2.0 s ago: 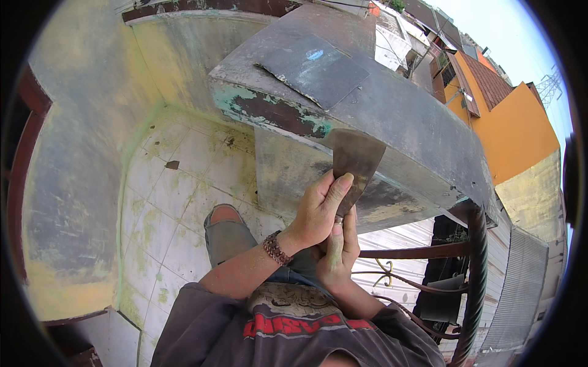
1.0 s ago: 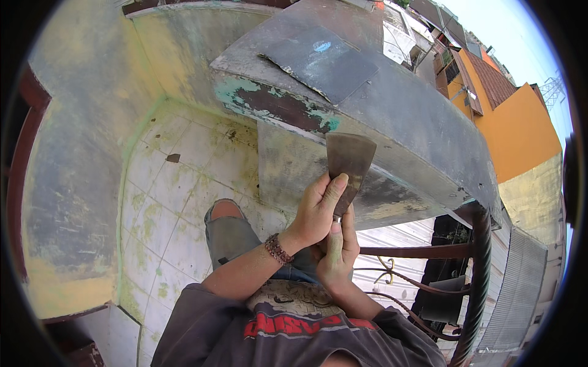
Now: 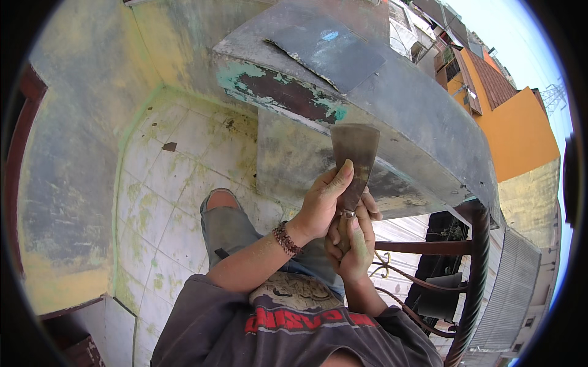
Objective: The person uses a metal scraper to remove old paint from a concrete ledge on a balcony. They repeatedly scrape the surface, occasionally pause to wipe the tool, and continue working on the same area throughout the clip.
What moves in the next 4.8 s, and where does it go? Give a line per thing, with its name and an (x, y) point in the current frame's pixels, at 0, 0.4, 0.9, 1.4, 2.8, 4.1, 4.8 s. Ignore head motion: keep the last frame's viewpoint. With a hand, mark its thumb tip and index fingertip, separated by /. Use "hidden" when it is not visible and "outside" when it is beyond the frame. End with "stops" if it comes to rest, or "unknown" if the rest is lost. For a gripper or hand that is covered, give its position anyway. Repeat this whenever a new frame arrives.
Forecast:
left hand: (345, 164)/(364, 184) (344, 164)/(358, 193) (342, 162)/(356, 188) (337, 163)/(349, 192) (344, 160)/(363, 186) (352, 154)/(366, 182) (348, 161)/(357, 186)
right hand: (354, 219)/(346, 192) (346, 219)/(339, 196) (347, 216)/(339, 194) (344, 216)/(335, 200) (353, 214)/(348, 196) (356, 210)/(350, 188) (345, 215)/(340, 191)

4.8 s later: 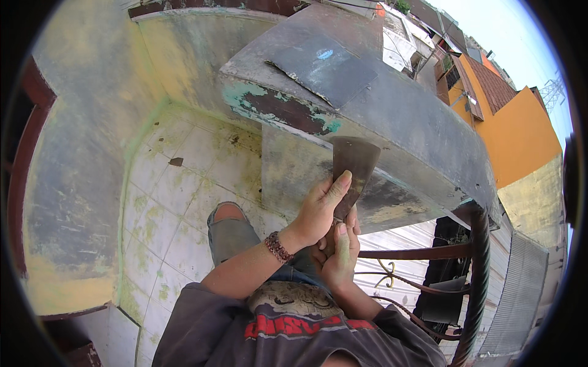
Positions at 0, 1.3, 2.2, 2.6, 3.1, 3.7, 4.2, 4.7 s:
metal scraper with wooden handle: (348, 192) (346, 184) (353, 178) (352, 190) (349, 186) (352, 177) (340, 185) (327, 183)
left hand: (344, 171)/(354, 194) (341, 168)/(354, 187) (347, 161)/(358, 187) (346, 167)/(356, 190) (344, 166)/(354, 190) (348, 168)/(358, 187) (340, 174)/(340, 191) (332, 168)/(330, 183)
right hand: (344, 222)/(339, 200) (343, 217)/(334, 201) (348, 216)/(334, 200) (347, 220)/(343, 198) (349, 217)/(336, 198) (346, 211)/(342, 184) (330, 218)/(316, 199) (315, 213)/(298, 196)

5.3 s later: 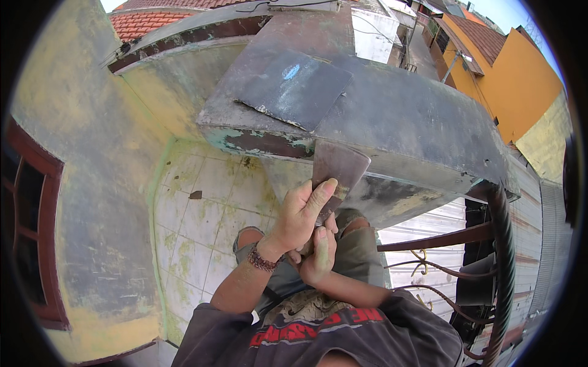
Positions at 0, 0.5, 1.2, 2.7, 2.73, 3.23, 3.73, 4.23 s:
metal scraper with wooden handle: (331, 195) (331, 200) (333, 202) (348, 210) (348, 209) (351, 209) (384, 215) (397, 216)
left hand: (329, 183)/(332, 200) (330, 186)/(334, 202) (330, 186)/(339, 200) (340, 198)/(355, 207) (340, 197)/(354, 207) (342, 195)/(355, 208) (334, 192)/(321, 180) (334, 192)/(322, 160)
right hand: (323, 226)/(305, 210) (326, 229)/(312, 208) (334, 229)/(319, 215) (347, 240)/(337, 229) (346, 240)/(337, 229) (351, 237)/(343, 224) (389, 239)/(379, 221) (397, 244)/(394, 222)

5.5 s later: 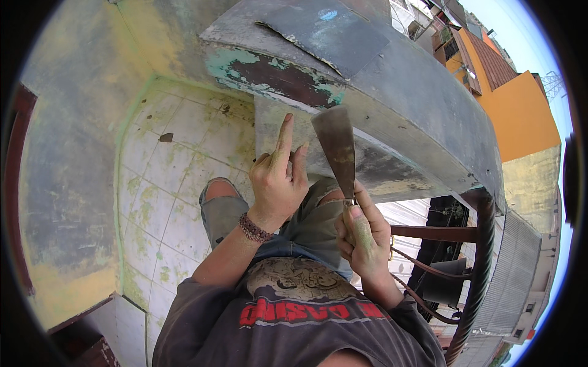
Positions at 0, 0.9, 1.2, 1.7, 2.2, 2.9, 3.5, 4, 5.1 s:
metal scraper with wooden handle: (344, 172) (341, 171) (342, 170) (344, 170) (342, 169) (340, 168) (343, 158) (342, 168) (377, 184)
left hand: (299, 149)/(289, 121) (337, 166)/(344, 177) (340, 165)/(347, 176) (343, 167)/(351, 177) (341, 162)/(349, 179) (338, 161)/(344, 177) (336, 157)/(346, 177) (340, 163)/(346, 182) (344, 144)/(319, 95)
right hand: (359, 209)/(352, 182) (339, 197)/(335, 171) (341, 195)/(333, 168) (342, 200)/(329, 175) (341, 202)/(328, 176) (337, 198)/(326, 172) (335, 198)/(325, 174) (339, 202)/(330, 174) (360, 220)/(372, 186)

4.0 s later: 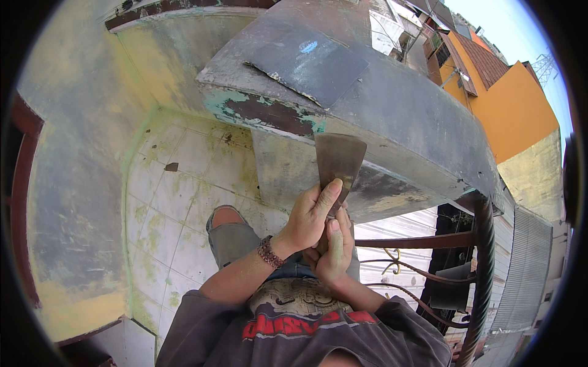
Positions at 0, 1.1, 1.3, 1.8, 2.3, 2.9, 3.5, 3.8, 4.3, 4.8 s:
metal scraper with wooden handle: (335, 190) (370, 201) (380, 192) (419, 202) hidden hidden (401, 203) (417, 219) (404, 253) (396, 262)
left hand: (332, 185)/(341, 202) (335, 167)/(307, 125) (326, 163)/(294, 124) (357, 149)/(345, 111) (389, 138)/(388, 108) (396, 125)/(395, 104) (294, 78)/(283, 66) (309, 66)/(296, 53) (371, 90)/(362, 74) (375, 85)/(365, 66)
right hand: (335, 221)/(326, 197) (356, 237)/(365, 204) (368, 233)/(378, 196) (412, 234)/(417, 186) (433, 218)/(437, 180) (426, 214)/(434, 177) (385, 238)/(400, 202) (392, 254)/(408, 231) (386, 275)/(399, 260) (386, 274)/(395, 261)

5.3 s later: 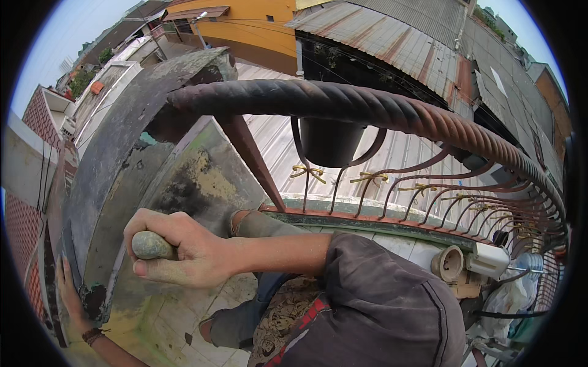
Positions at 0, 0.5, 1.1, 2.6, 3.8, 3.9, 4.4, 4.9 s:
metal scraper with wooden handle: (147, 246) (121, 271) (108, 293) (106, 300) (106, 299) (110, 300) stops
right hand: (146, 266)/(143, 245) (130, 265)/(140, 266) (133, 330)/(138, 314) (134, 336)/(135, 323) (141, 345)/(140, 324) (143, 346)/(141, 324) (145, 344)/(143, 324) (144, 336)/(141, 319)

